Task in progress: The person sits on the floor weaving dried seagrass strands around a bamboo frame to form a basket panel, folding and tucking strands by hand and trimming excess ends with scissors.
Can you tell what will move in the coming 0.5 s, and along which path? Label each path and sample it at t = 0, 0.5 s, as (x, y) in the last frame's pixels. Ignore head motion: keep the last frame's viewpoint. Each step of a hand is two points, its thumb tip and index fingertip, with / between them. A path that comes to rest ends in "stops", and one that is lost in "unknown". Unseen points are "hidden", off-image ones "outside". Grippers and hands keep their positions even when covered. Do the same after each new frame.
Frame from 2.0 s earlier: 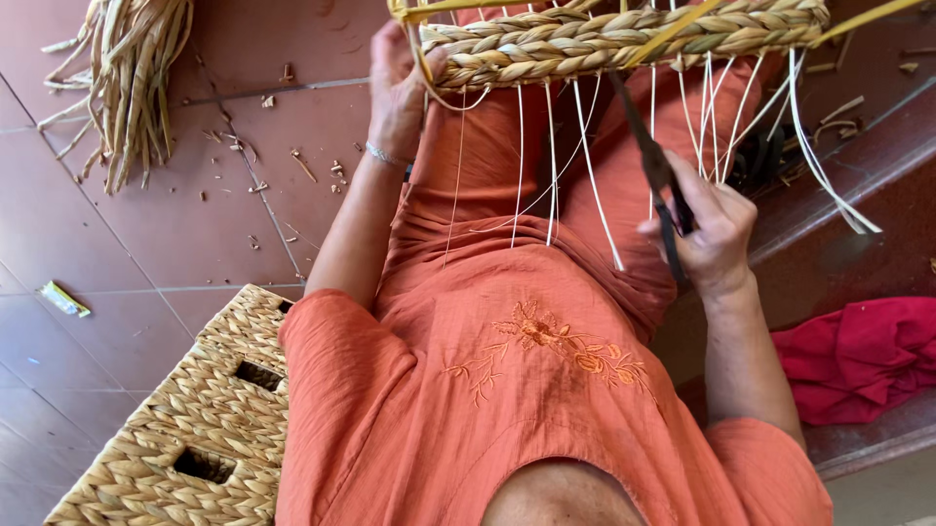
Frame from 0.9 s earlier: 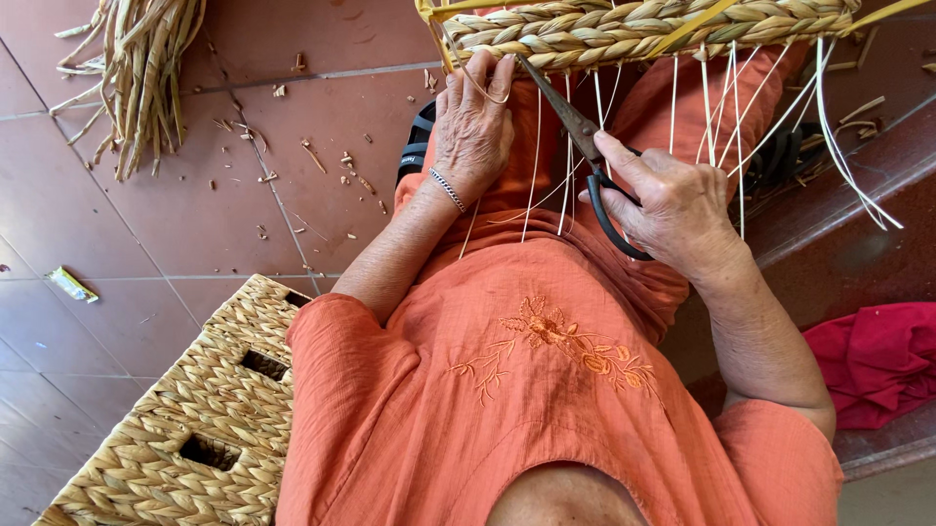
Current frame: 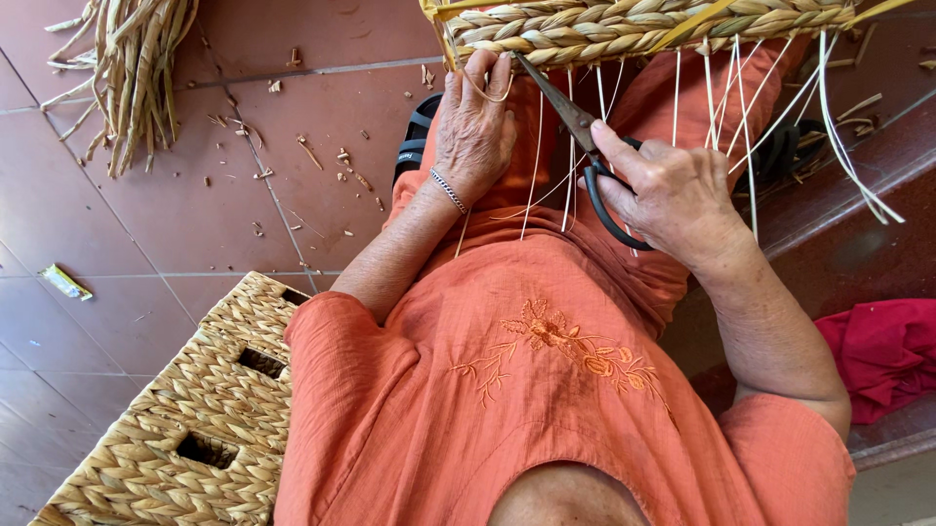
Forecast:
woven seagrass panel on bamboo frame: (643, 26) (610, 26)
right hand: (598, 180)/(597, 122) (577, 199)/(591, 141)

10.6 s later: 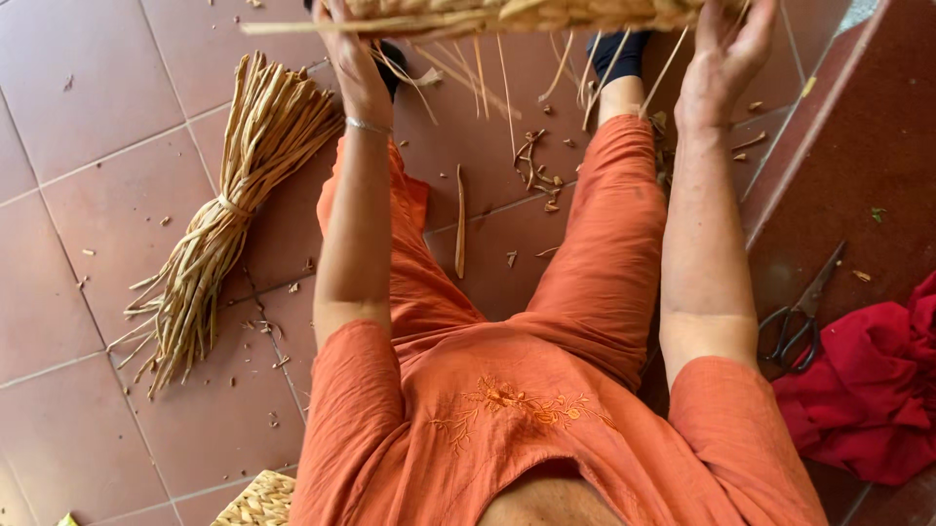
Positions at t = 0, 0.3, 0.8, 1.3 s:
woven seagrass panel on bamboo frame: (526, 12) (495, 110) (509, 124) (517, 148)
left hand: outside (337, 99)/(344, 86) (372, 127)/(372, 120) (389, 142)/(379, 152)
right hand: outside (617, 89)/(627, 70) (640, 88)/(640, 81) (654, 111)/(649, 111)

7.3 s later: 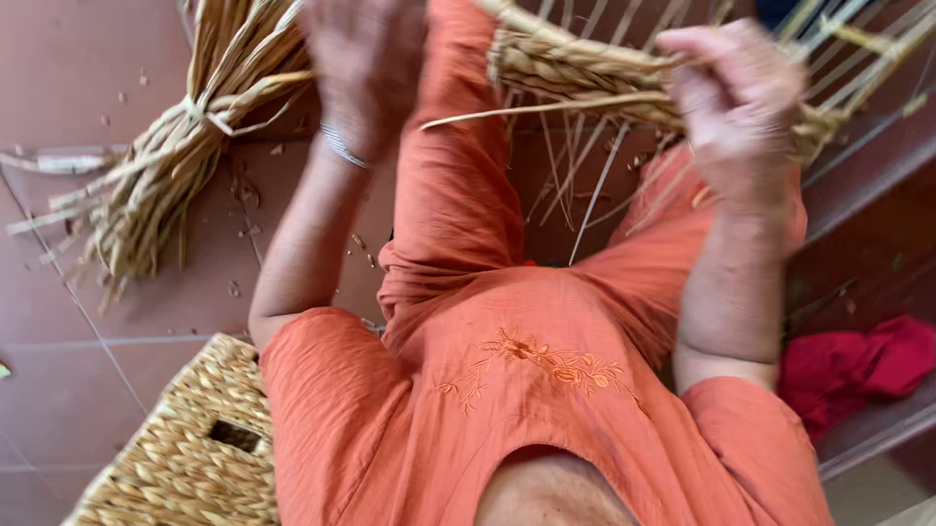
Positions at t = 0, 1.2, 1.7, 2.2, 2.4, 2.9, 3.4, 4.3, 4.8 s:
woven seagrass panel on bamboo frame: (651, 80) (667, 118) (673, 117) (674, 117) (677, 113) (648, 108) (659, 113) (669, 90) (678, 77)
left hand: (417, 33)/outside (688, 99)/(693, 88) (655, 130)/(675, 93) (638, 45)/(676, 36) (666, 62)/(716, 51) (664, 36)/(658, 58) (648, 81)/(643, 74) (513, 106)/(499, 92) unknown
right hand: (684, 65)/(680, 51) (716, 122)/(725, 124) (719, 83)/(756, 70) (700, 104)/(704, 92) (702, 90)/(707, 89) (696, 68)/(685, 64) (687, 82)/(680, 78) (705, 66)/(711, 50) (719, 58)/(725, 41)

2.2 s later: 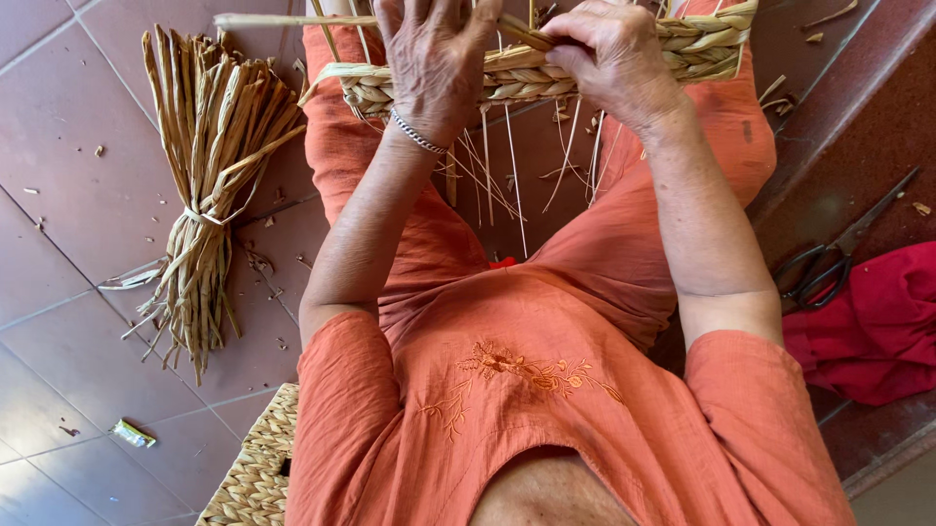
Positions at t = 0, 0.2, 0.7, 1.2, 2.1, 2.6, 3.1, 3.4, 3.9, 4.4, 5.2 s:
woven seagrass panel on bamboo frame: (544, 69) (545, 64) (544, 64) (544, 67) (546, 40) (557, 20) (507, 15) stops
long dried seagrass strand: hidden hidden hidden hidden hidden hidden (237, 149) (235, 177) (256, 170) (212, 144) (306, 155)
left hand: (467, 15)/outside (490, 23)/outside outside/(528, 10) (497, 45)/(490, 40) (386, 120)/(362, 113) unknown
right hand: (552, 48)/(546, 35) (561, 29)/(564, 26) (566, 3)/(551, 6) (556, 24)/(548, 23) outside outside (366, 74)/(349, 69) (263, 167)/(240, 149) (295, 151)/(296, 148) (257, 127)/(214, 91) (459, 102)/(459, 106)

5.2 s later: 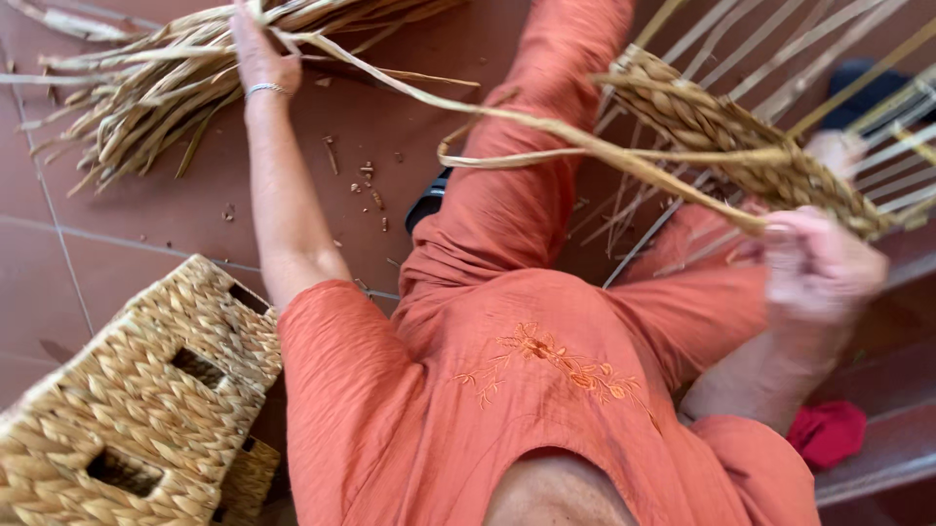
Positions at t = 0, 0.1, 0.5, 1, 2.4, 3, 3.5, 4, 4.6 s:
woven seagrass panel on bamboo frame: (739, 139) (739, 139) (736, 180) (737, 186) (719, 176) (729, 182) (721, 177) (726, 176) (734, 178)
long dried seagrass strand: (526, 121) (564, 144) (634, 134) (643, 137) (736, 101) (679, 128) (615, 96) (656, 107) (730, 108)
left hand: (288, 43)/outside (286, 17)/outside (631, 200)/(658, 196) (635, 183)/(662, 172) (702, 101)/(715, 134) (644, 105)/(639, 102) (472, 23)/(482, 3) (574, 111)/(589, 74) (681, 86)/(732, 89)
right hand: (741, 209)/(736, 210) (762, 224)/(762, 227) (758, 198)/(754, 197) (763, 161)/(762, 159) (738, 135)/(741, 137) (746, 134)/(737, 142) (746, 135)/(739, 140) (749, 127)/(765, 126) (724, 135)/(734, 131)

